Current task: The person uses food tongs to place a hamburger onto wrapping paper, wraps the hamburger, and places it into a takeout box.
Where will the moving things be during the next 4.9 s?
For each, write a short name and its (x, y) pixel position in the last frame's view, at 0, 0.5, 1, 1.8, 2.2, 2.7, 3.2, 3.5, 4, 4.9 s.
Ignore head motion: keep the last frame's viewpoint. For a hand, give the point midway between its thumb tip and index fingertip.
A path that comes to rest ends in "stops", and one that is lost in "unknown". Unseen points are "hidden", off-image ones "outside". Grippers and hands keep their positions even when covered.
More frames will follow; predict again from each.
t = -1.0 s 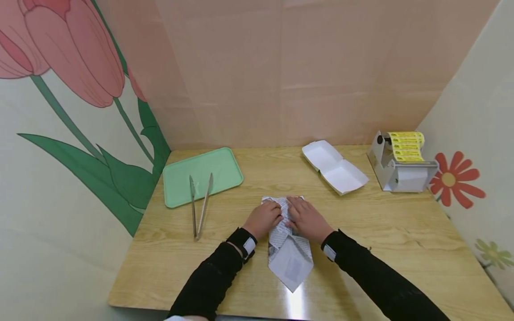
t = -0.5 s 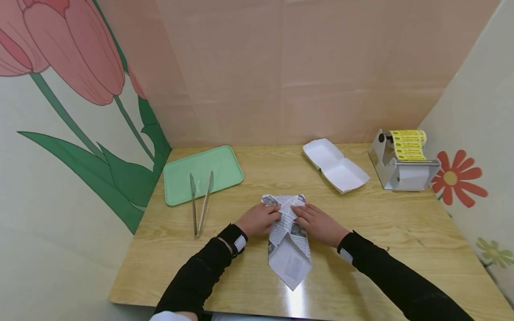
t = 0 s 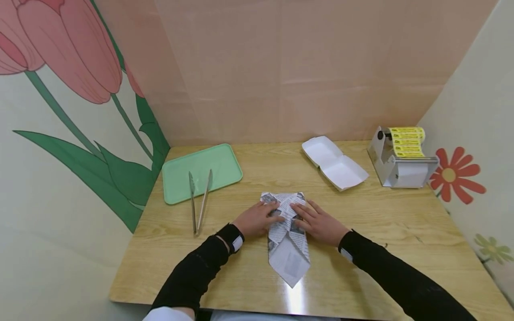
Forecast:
left hand: (290, 223) (294, 229) (293, 227) (288, 227) (290, 221) (293, 215) (292, 211) (289, 213) (288, 209) (290, 203)
right hand: (313, 225) (312, 231) (313, 226) (311, 227) (309, 216) (308, 213) (308, 213) (309, 211) (312, 201) (306, 202)

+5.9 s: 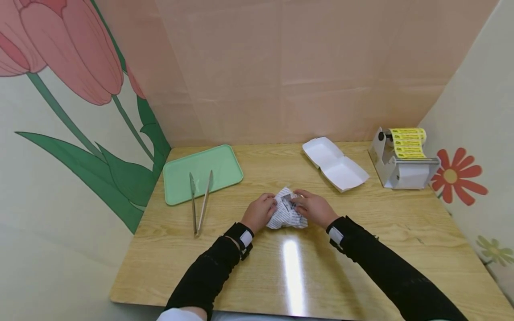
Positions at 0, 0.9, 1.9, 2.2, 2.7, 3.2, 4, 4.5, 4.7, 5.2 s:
hamburger in newsprint wrapping paper: (285, 211) (286, 211) (285, 213) (286, 212) (286, 213) (285, 213) (285, 214) (285, 217) (285, 220) (286, 222)
left hand: (290, 206) (289, 208) (292, 205) (295, 207) (297, 205) (298, 207) (302, 213) (302, 216) (302, 220) (305, 222)
right hand: (306, 205) (307, 205) (309, 208) (307, 205) (306, 206) (307, 209) (307, 213) (306, 215) (307, 217) (309, 213)

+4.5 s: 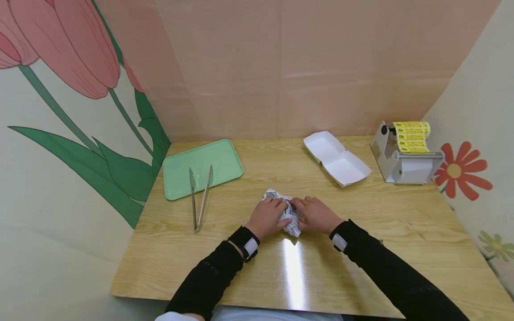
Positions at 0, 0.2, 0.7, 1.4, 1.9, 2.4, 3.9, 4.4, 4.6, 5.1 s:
right hand: (307, 211) (307, 213) (310, 209) (313, 207) (381, 180) (423, 168) (428, 156) stops

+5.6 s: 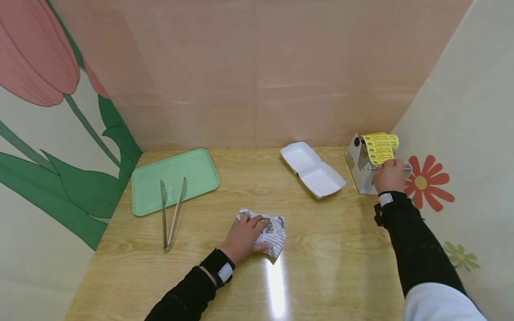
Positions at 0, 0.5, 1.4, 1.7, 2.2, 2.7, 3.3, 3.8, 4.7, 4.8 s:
right hand: (398, 166) (397, 167) (399, 169) (399, 169) (399, 177) (392, 177) (395, 178) (393, 175) (391, 181) (392, 181)

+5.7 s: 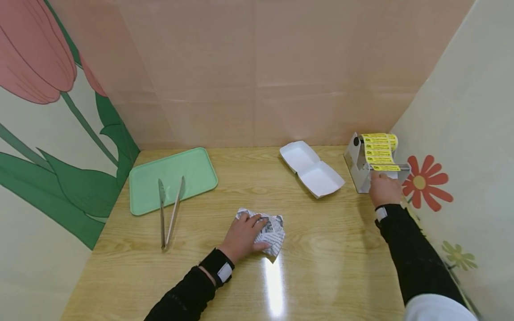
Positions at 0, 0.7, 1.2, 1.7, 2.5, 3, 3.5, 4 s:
yellow sticker label: (385, 168) (385, 167) (384, 166) (385, 166) (398, 167) (407, 165) (408, 159) hidden
right hand: (388, 181) (393, 176) (393, 169) (402, 166) (421, 163) (433, 160) (432, 152) unknown

